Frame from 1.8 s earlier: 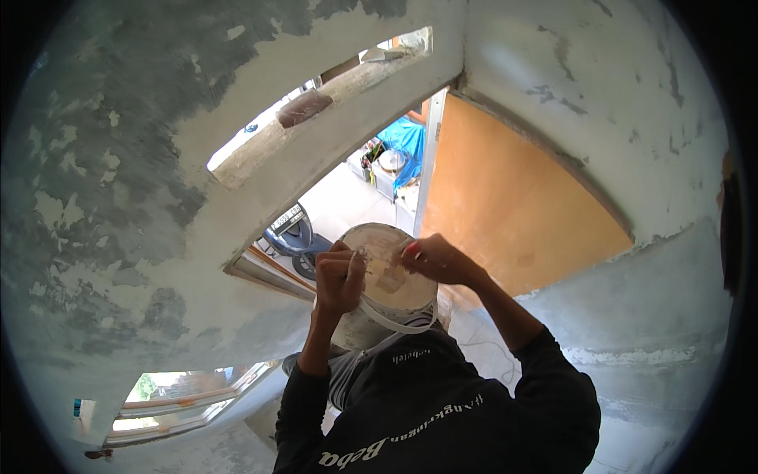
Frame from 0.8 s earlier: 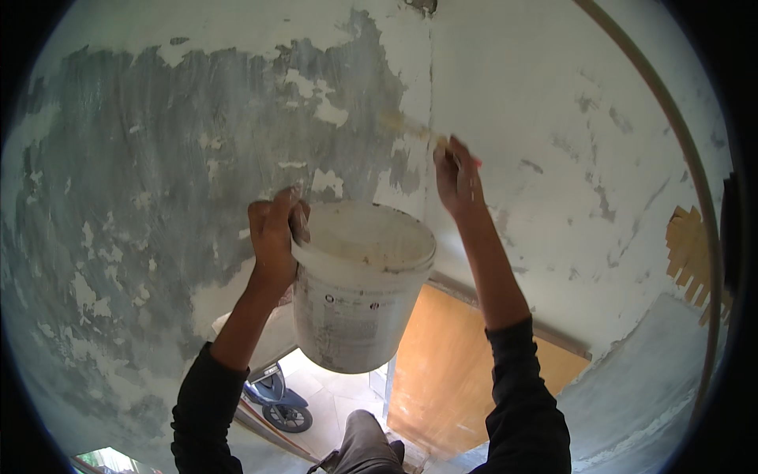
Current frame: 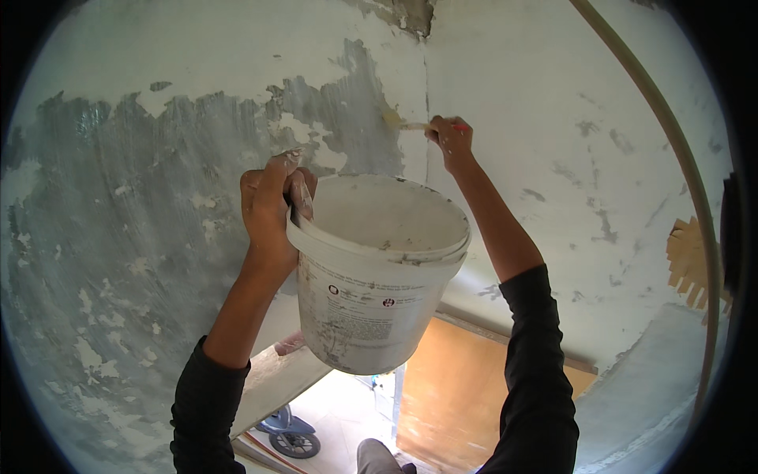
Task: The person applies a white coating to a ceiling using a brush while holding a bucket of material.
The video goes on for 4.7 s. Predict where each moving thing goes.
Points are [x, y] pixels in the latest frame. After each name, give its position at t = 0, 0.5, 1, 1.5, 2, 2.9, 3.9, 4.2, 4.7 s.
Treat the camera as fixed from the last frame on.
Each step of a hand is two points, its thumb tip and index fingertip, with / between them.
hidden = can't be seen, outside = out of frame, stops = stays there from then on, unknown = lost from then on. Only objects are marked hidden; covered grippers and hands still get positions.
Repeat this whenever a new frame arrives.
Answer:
white plastic bucket: [373, 273] [371, 290] [379, 292] [383, 307] [367, 307] [373, 333] [370, 349] [363, 353] [358, 360]
paintbrush with red-tipped handle: [415, 126] [403, 83] [404, 84] [427, 193] [423, 84] [426, 201] [427, 236] [434, 191] [430, 268]
left hand: [286, 157]/[301, 197] [315, 181]/[316, 232] [320, 194]/[326, 238] [337, 210]/[339, 253] [325, 216]/[329, 257] [336, 252]/[336, 292] [337, 277]/[334, 317] [326, 283]/[327, 319] [324, 291]/[325, 328]
right hand: [434, 115]/[441, 122] [414, 79]/[416, 77] [412, 95]/[418, 90] [446, 177]/[447, 180] [442, 88]/[441, 85] [439, 189]/[437, 193] [437, 228]/[440, 231] [452, 195]/[450, 196] [439, 259]/[443, 264]

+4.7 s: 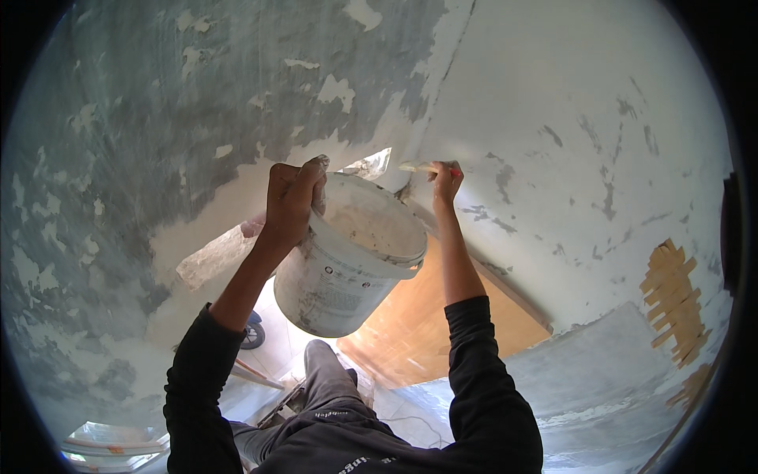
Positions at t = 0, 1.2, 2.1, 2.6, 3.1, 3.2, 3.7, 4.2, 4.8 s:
white plastic bucket: [348, 255] [340, 265] [315, 335] [297, 375] [306, 387] [305, 389] [312, 392] stops
paintbrush with red-tipped handle: [424, 167] [420, 164] [422, 216] [326, 355] [316, 373] [315, 375] [307, 389] [304, 381] [301, 395]
left hand: [321, 161]/[312, 208] [309, 171]/[300, 220] [269, 283]/[272, 317] [287, 361]/[282, 380] [314, 383]/[310, 398] [313, 386]/[308, 400] [298, 402]/[291, 409] stops
right hand: [436, 160]/[439, 166] [432, 157]/[434, 162] [430, 208]/[435, 213] [334, 347]/[331, 348] [313, 391]/[321, 391] [313, 390]/[322, 389] [305, 397]/[314, 401] [299, 388]/[305, 391] [300, 393]/[310, 393]

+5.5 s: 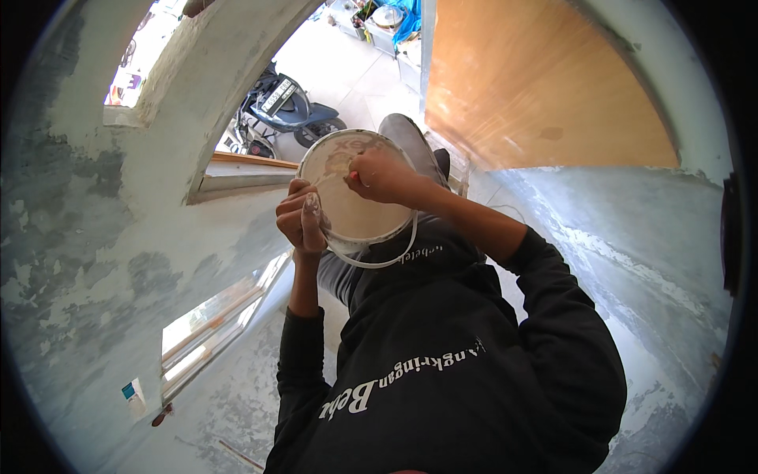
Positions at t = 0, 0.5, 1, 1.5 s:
paintbrush with red-tipped handle: [349, 178] [357, 186] [360, 192] [358, 181]
left hand: [311, 199]/[318, 221] [314, 198]/[324, 221] [320, 205]/[325, 226] [324, 207]/[326, 227]
right hand: [347, 189]/[358, 187] [360, 189]/[367, 183] [355, 189]/[371, 187] [357, 192]/[373, 196]

